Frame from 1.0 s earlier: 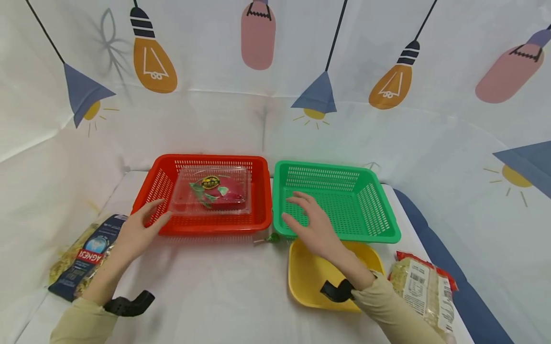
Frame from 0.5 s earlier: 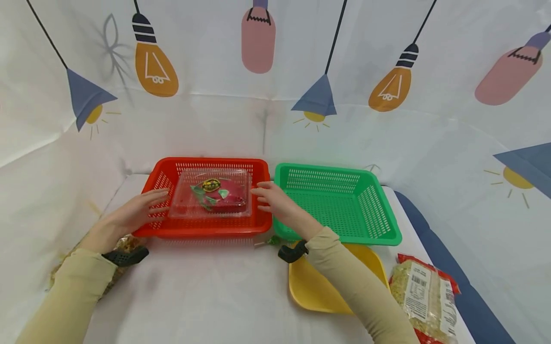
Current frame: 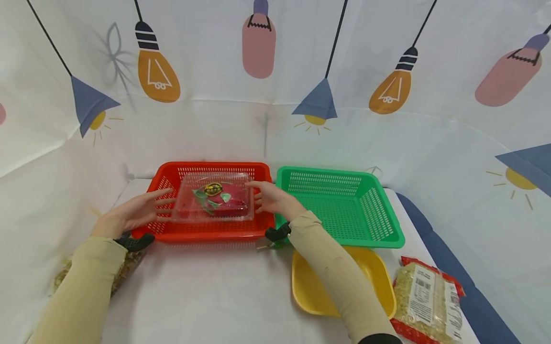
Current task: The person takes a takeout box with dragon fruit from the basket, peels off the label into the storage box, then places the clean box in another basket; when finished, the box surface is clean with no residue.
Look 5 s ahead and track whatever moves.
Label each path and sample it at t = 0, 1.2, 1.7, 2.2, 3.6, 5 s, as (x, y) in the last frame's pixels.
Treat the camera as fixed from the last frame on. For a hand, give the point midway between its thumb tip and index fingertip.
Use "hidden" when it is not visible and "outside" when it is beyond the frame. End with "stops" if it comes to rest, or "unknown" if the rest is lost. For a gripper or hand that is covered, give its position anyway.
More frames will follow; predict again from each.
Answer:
clear plastic takeout box with dragon fruit: (214, 196) (212, 198) (213, 196) (211, 193) (214, 246) (216, 280)
black and gold label sticker: (214, 188) (211, 189) (211, 187) (210, 184) (211, 238) (214, 274)
left hand: (165, 189) (176, 191) (174, 191) (170, 184) (168, 231) (178, 268)
right hand: (246, 186) (244, 183) (243, 182) (246, 178) (258, 232) (252, 263)

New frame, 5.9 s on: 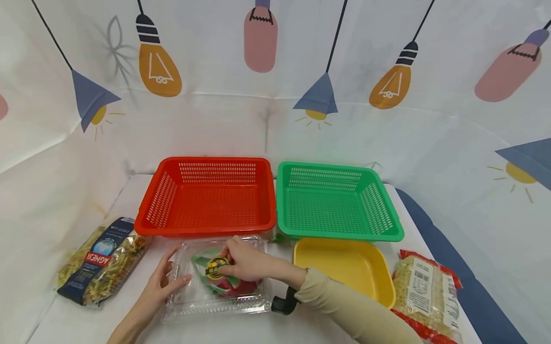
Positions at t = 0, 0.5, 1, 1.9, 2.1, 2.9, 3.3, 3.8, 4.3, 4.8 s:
black and gold label sticker: (217, 269) (216, 269) (217, 269) (257, 257) (269, 256) (307, 254) (314, 262) stops
right hand: (219, 269) (221, 263) (220, 264) (259, 252) (270, 252) (310, 260) (317, 265) (317, 267) stops

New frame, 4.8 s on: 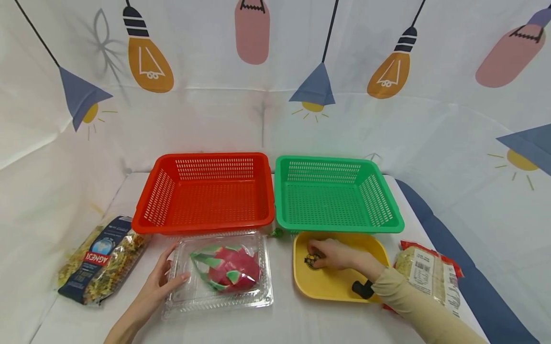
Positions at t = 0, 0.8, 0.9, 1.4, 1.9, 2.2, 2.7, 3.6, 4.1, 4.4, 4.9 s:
clear plastic takeout box with dragon fruit: (219, 270) (218, 270) (218, 271) (218, 271) (218, 271) (218, 271) (217, 273) (238, 264) (262, 240) (276, 229) (290, 217)
left hand: (179, 260) (178, 260) (178, 259) (178, 259) (178, 259) (178, 259) (177, 258) (189, 248) (214, 228) (229, 221) (246, 210)
right hand: (314, 264) (325, 264) (324, 265) (289, 255) (256, 252) (255, 251) (256, 252) (283, 240) (311, 223) (324, 215) (339, 207)

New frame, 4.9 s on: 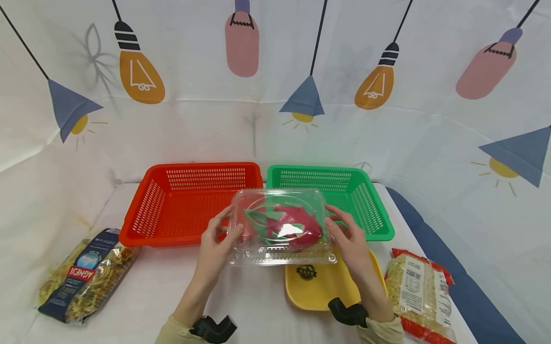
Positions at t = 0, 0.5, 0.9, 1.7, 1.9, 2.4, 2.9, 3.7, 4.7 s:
clear plastic takeout box with dragon fruit: (281, 226) (294, 217) (300, 214) (314, 203) (316, 202) (318, 203) (320, 206) stops
left hand: (237, 218) (254, 209) (260, 205) (278, 191) (280, 188) (283, 192) (288, 197) (292, 200) (295, 198)
right hand: (329, 214) (341, 207) (347, 202) (359, 190) (360, 189) (358, 191) (356, 197) stops

